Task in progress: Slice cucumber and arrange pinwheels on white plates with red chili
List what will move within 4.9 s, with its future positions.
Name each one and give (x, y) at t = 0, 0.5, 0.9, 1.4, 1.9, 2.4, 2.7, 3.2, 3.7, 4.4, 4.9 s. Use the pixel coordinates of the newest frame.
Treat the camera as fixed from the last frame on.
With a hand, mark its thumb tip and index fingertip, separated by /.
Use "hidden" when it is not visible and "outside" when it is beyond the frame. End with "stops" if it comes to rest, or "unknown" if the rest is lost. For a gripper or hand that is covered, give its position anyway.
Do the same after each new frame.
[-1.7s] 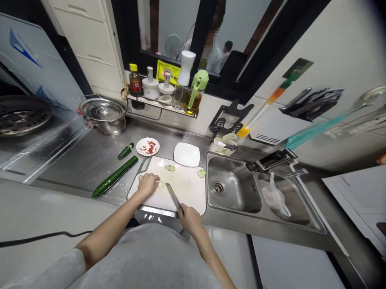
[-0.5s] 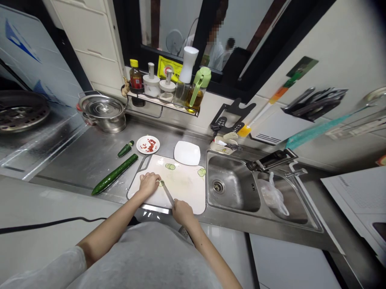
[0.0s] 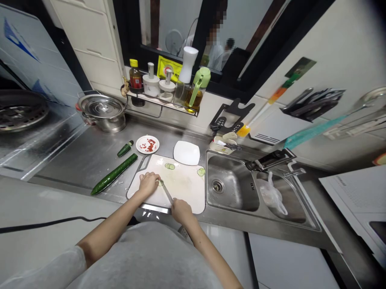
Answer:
kitchen knife: (168, 195) (169, 194) (180, 196) (181, 194) (181, 194) (183, 195) (183, 195) stops
cucumber slice: (160, 182) (161, 182) (162, 183) (147, 175) (147, 176) (146, 177) (146, 177) (146, 177) (146, 177) hidden hidden
left hand: (157, 180)/(160, 181) (158, 181)/(160, 180) (160, 182)/(162, 183) (147, 175)/(148, 174) (147, 174)/(147, 170) (171, 166)/(173, 164) (173, 166)/(174, 167) (174, 166)/(174, 166) (174, 166)/(174, 167) (167, 168)/(168, 167) (171, 166)/(169, 165)
right hand: (175, 206)/(173, 205) (176, 206)/(174, 205) (185, 207)/(185, 209) (185, 204)/(185, 206) (185, 204)/(185, 207) (187, 206)/(186, 207) (188, 206)/(187, 208) (188, 204)/(187, 206) stops

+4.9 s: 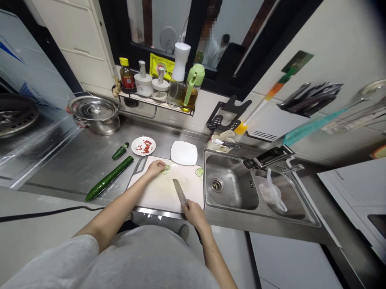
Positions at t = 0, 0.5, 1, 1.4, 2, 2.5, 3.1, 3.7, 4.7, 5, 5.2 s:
kitchen knife: (180, 193) (175, 192) (170, 194) (176, 195) (172, 195) (169, 197) (167, 198) (164, 196) (170, 204) (173, 201) (176, 197)
cucumber slice: (164, 171) (157, 180) (158, 181) (160, 178) (157, 183) stops
left hand: (168, 167)/(166, 166) (152, 177)/(158, 176) (156, 179)/(163, 177) (157, 179)/(162, 179) (152, 179)/(157, 174) (153, 185)/(153, 185) (155, 185)/(157, 181) stops
right hand: (185, 205)/(185, 206) (181, 203)/(181, 205) (177, 204)/(177, 205) (182, 205)/(182, 207) (177, 206)/(177, 208) (176, 207)/(176, 209) (174, 209)/(174, 209) (172, 209)/(171, 207) (179, 217)/(177, 216) (180, 213)/(179, 215) (183, 209)/(182, 210)

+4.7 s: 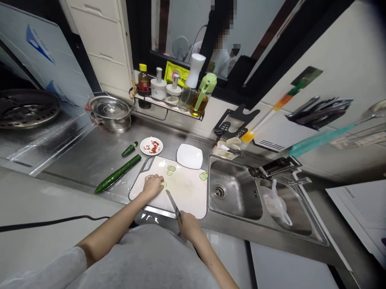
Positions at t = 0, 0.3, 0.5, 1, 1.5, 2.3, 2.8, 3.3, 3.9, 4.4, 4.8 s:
kitchen knife: (174, 205) (177, 202) (180, 199) (180, 198) (179, 197) (182, 198) (183, 199) (183, 199) (178, 197) (171, 200) (170, 199)
cucumber slice: (165, 185) (165, 185) (164, 185) (165, 184) (149, 178) (149, 178) (148, 178) (148, 178) hidden hidden hidden
cucumber slice: (169, 173) (169, 173) (169, 173) (169, 173) (169, 173) (169, 173) (169, 173) (169, 173) (162, 184) stops
left hand: (162, 185)/(163, 183) (162, 185)/(164, 184) (162, 185)/(164, 183) (161, 184)/(165, 184) (146, 177)/(149, 175) (158, 173)/(160, 171) (169, 172)/(168, 170) (168, 172)/(169, 171) (160, 184)/(162, 180) stops
right hand: (182, 218)/(180, 218) (183, 215)/(182, 217) (186, 211)/(185, 213) unknown

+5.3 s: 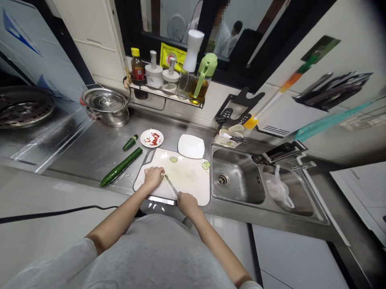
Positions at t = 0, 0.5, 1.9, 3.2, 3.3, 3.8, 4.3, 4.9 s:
kitchen knife: (173, 187) (171, 186) (182, 195) (184, 192) (184, 191) (184, 192) (184, 191) (179, 188)
cucumber slice: (165, 177) (164, 176) (167, 178) (152, 170) (151, 170) (151, 170) (151, 170) hidden
cucumber slice: (174, 160) (174, 160) (174, 160) (174, 160) (174, 160) (175, 160) (172, 168) (168, 174)
left hand: (162, 175)/(164, 174) (161, 175)/(164, 174) (165, 176)/(166, 177) (169, 162)/(170, 159) (171, 161)/(173, 157) (173, 159)/(176, 160) (170, 165)/(171, 164) (163, 172)/(166, 171)
right hand: (181, 199)/(179, 198) (180, 199)/(178, 197) (188, 207)/(187, 208) (190, 204)/(188, 205) (190, 204)/(187, 205) (191, 204)/(188, 205) (190, 204)/(188, 205) (186, 200)/(184, 201)

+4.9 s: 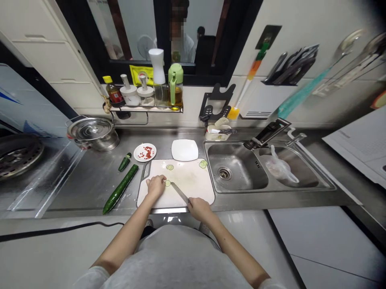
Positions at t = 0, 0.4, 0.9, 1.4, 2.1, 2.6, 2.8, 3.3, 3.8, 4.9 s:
kitchen knife: (181, 193) (178, 194) (177, 192) (174, 190) (175, 190) (182, 198) (185, 197) (189, 194) (189, 194) hidden
cucumber slice: (168, 183) (167, 183) (167, 183) (166, 182) (166, 182) (169, 184) (168, 183) (156, 183) (150, 183) hidden
left hand: (162, 182)/(166, 180) (162, 182)/(166, 180) (162, 182)/(166, 180) (163, 181)/(166, 180) (164, 182)/(167, 181) (164, 182)/(168, 182) (165, 182)/(166, 182) (153, 179)/(155, 177) (169, 168)/(173, 166) (167, 170)/(167, 171)
right hand: (190, 204)/(189, 205) (187, 203)/(186, 204) (187, 205)/(185, 203) (185, 203)/(183, 201) (185, 202)/(182, 201) (192, 209)/(190, 208) (195, 208)/(193, 209) (196, 204)/(195, 205) (198, 204)/(196, 205) unknown

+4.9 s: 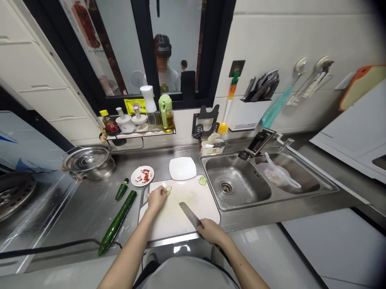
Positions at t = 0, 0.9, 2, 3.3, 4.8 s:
kitchen knife: hidden (181, 219) (177, 217) (183, 223) (191, 213)
cucumber slice: (168, 189) (169, 208) (168, 207) (171, 208) hidden
left hand: (165, 193)/(166, 193) (162, 209)/(165, 206) (163, 209)/(167, 206) (166, 209)/(167, 206) (164, 192)/(165, 187)

